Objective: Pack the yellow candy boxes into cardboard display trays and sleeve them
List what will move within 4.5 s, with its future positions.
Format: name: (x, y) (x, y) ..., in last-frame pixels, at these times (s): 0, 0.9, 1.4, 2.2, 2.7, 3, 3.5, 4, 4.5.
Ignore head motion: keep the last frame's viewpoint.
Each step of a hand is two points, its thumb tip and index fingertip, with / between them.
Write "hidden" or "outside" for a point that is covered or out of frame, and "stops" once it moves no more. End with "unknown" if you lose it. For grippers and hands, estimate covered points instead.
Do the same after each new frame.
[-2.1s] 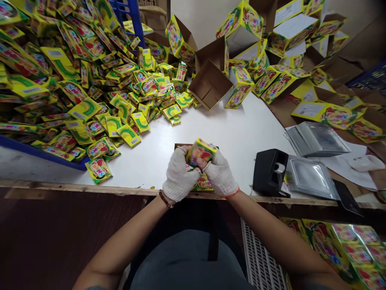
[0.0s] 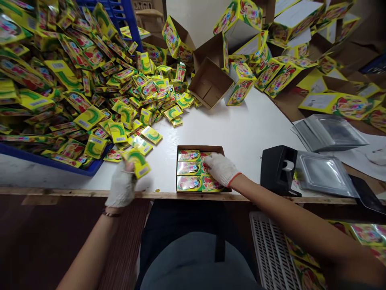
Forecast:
yellow candy box: (138, 164) (208, 151) (209, 155) hidden hidden hidden hidden hidden hidden
yellow candy box: (141, 145) (141, 145) (141, 145) (139, 151) (147, 151) (172, 169) (191, 180) (189, 184) (188, 184)
yellow candy box: (115, 155) (115, 155) (115, 155) (115, 155) (115, 155) (115, 155) (119, 160) (139, 164) (192, 167)
left hand: (138, 161)/(146, 155) (200, 167)/(201, 155) (192, 167)/(193, 164) (148, 160)/(144, 154) (152, 150)/(150, 145) (167, 156)/(185, 164) (121, 167)/(122, 162) (145, 171)/(136, 162) (186, 173)/(192, 169)
right hand: (209, 167)/(206, 166) (208, 153)/(205, 153) (211, 153)/(208, 152) (211, 163)/(205, 159) (199, 157)/(188, 146) (177, 165)/(167, 147) (199, 173)/(199, 163) (195, 184)/(196, 182) (209, 167)/(205, 160)

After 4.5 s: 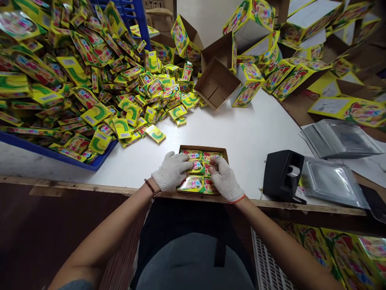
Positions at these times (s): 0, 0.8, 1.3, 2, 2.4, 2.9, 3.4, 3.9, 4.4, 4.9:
yellow candy box: (156, 134) (165, 134) (186, 154) (185, 155) hidden hidden hidden hidden hidden hidden
yellow candy box: hidden hidden (140, 132) (143, 137) (195, 158) (203, 159) (209, 165) (205, 157) (213, 179) (211, 184)
yellow candy box: hidden hidden hidden (118, 155) (118, 155) (118, 155) (118, 155) (118, 155) (118, 155) (144, 150)
left hand: (187, 173)/(194, 169) (169, 136)/(169, 131) (148, 130)/(137, 124) (140, 136)/(144, 137) (194, 167)/(196, 162) (195, 162)/(199, 160) (206, 198)/(204, 188) (205, 163)/(202, 149) (148, 157)/(144, 147) (148, 158)/(139, 148)
right hand: (211, 168)/(208, 161) (196, 164)/(197, 145) (192, 149)/(188, 151) (187, 158)/(181, 153) (199, 155)/(192, 154) (214, 157)/(196, 150) (214, 171)/(203, 159) (214, 155)/(201, 146) (209, 179)/(203, 171) (209, 178)/(207, 179)

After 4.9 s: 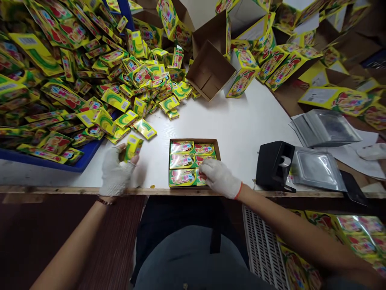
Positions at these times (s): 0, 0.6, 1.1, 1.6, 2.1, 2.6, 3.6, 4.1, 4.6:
yellow candy box: (133, 149) (218, 161) (203, 164) (204, 164) (204, 164) (204, 164) (204, 164) (204, 164) hidden
yellow candy box: (144, 129) (144, 129) (148, 130) (159, 129) (202, 147) (202, 149) (201, 151) (201, 151) hidden
yellow candy box: hidden hidden hidden hidden (139, 107) (137, 107) (152, 140) (157, 137) (185, 160)
left hand: (138, 157)/(128, 146) (198, 164)/(216, 155) (158, 139)/(148, 121) (165, 140)/(153, 121) (185, 158)/(184, 147) (153, 130)/(147, 121) (130, 137)/(129, 130) (156, 142)/(155, 141) (153, 153)/(157, 150)
right hand: (205, 174)/(202, 175) (215, 138)/(203, 147) (202, 162)/(197, 159) (193, 145)/(187, 147) (201, 145)/(198, 142) (197, 158)/(196, 143) (207, 161)/(203, 154) (210, 156)/(203, 150) (186, 163)/(178, 152)

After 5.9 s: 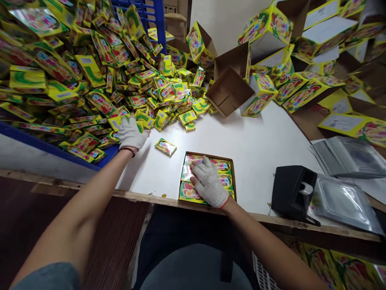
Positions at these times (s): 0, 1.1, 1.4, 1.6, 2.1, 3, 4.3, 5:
yellow candy box: (166, 147) (166, 147) (166, 147) (166, 147) (166, 147) (177, 153) (219, 194) (222, 192)
yellow candy box: (136, 128) (177, 146) (199, 152) (194, 160) (195, 159) stops
yellow candy box: hidden (138, 135) (138, 135) (138, 135) (138, 135) (138, 135) (164, 139) (229, 165)
left hand: (151, 131)/(138, 123) (175, 154)/(180, 147) (183, 149)/(185, 141) (190, 160)/(194, 150) (186, 160)/(184, 149) (183, 162)/(171, 150) (164, 135)/(163, 139) (171, 149)/(163, 139)
right hand: (192, 177)/(187, 169) (197, 157)/(195, 144) (203, 150)/(197, 148) (197, 156)/(194, 152) (186, 168)/(188, 155) (198, 163)/(193, 151) (215, 183)/(209, 180) (225, 160)/(217, 158)

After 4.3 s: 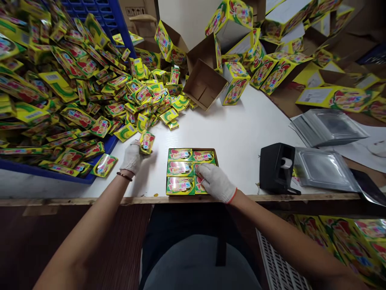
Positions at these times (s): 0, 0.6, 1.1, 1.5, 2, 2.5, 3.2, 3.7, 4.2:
clear plastic tray cover: (324, 169) (324, 169) (324, 169) (324, 169) (324, 169) (324, 169) (324, 169) (323, 157) (325, 158)
yellow candy box: (147, 143) (208, 156) (201, 169) (204, 165) stops
yellow candy box: (105, 165) (105, 165) (147, 159) (192, 152) (205, 143) (200, 156) (204, 148) stops
left hand: (145, 139)/(145, 143) (152, 152)/(144, 143) unknown
right hand: (200, 176)/(195, 174) (203, 153)/(196, 152) (198, 164)/(197, 162) (199, 151)/(196, 141) (206, 136)/(200, 130) (195, 150)/(193, 152) (304, 130)/(300, 133) (300, 159)/(309, 163) (303, 157)/(304, 159)

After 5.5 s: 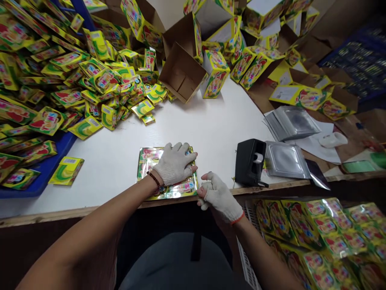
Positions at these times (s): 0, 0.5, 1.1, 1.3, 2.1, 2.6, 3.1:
left hand: (195, 168)/(195, 157) (200, 181)/(197, 157) (200, 176)/(197, 153) (199, 176)/(197, 153) (201, 180)/(197, 156) (199, 172)/(198, 155) (194, 167)/(198, 154)
right hand: (195, 191)/(203, 181) (198, 195)/(202, 192) (262, 171)/(259, 174) (267, 186)/(264, 192) (241, 199)/(246, 208) (198, 169)/(204, 171) (192, 171)/(192, 170)

